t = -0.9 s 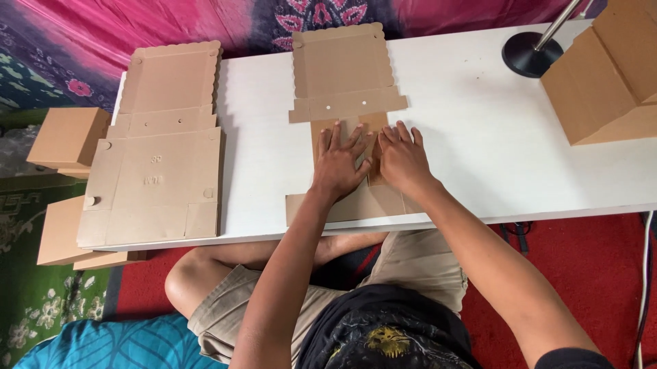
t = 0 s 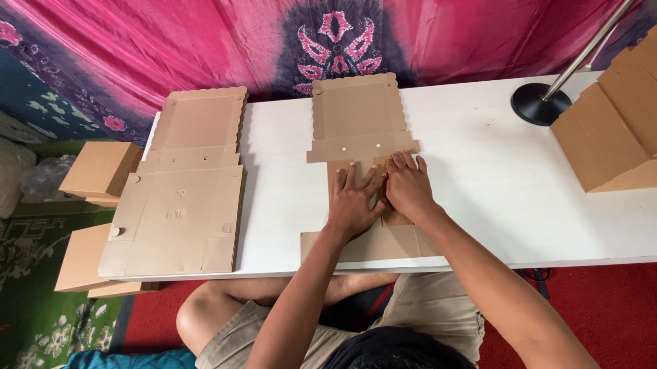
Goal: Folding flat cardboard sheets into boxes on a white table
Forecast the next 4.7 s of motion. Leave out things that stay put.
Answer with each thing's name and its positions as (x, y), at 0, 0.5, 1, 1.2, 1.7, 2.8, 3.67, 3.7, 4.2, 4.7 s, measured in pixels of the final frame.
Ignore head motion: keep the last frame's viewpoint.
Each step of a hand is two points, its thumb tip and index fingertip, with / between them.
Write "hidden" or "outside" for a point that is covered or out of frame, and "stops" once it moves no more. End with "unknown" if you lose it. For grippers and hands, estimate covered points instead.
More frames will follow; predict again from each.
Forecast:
left hand: (381, 203)/(384, 177) (345, 193)/(352, 174) (338, 208)/(340, 189) (341, 199)/(336, 176) (340, 217)/(336, 190) (346, 235)/(344, 210) (343, 216)/(340, 192) (343, 221)/(341, 197) (340, 185)/(337, 163) (340, 226)/(340, 201)
right hand: (390, 175)/(389, 161) (395, 205)/(390, 187) (347, 183)/(341, 168) (349, 182)/(342, 167) (350, 184)/(342, 165) stops

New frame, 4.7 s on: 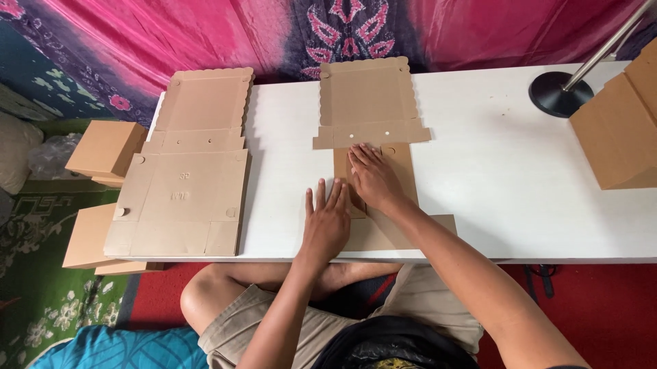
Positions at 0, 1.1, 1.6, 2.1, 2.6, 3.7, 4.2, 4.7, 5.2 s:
left hand: (344, 212)/(345, 187) (354, 223)/(347, 197) (346, 179)/(344, 158) (349, 194)/(346, 171) (353, 213)/(347, 188) (343, 171)/(342, 149) (369, 218)/(345, 189) (329, 209)/(331, 178) (317, 207)/(300, 185)
right hand: (357, 172)/(351, 152) (356, 171)/(351, 150) (357, 171)/(350, 153) (356, 171)/(350, 152) (357, 171)/(350, 151) (358, 172)/(349, 153) (357, 173)/(350, 153) (372, 189)/(373, 174) (446, 185)/(442, 174)

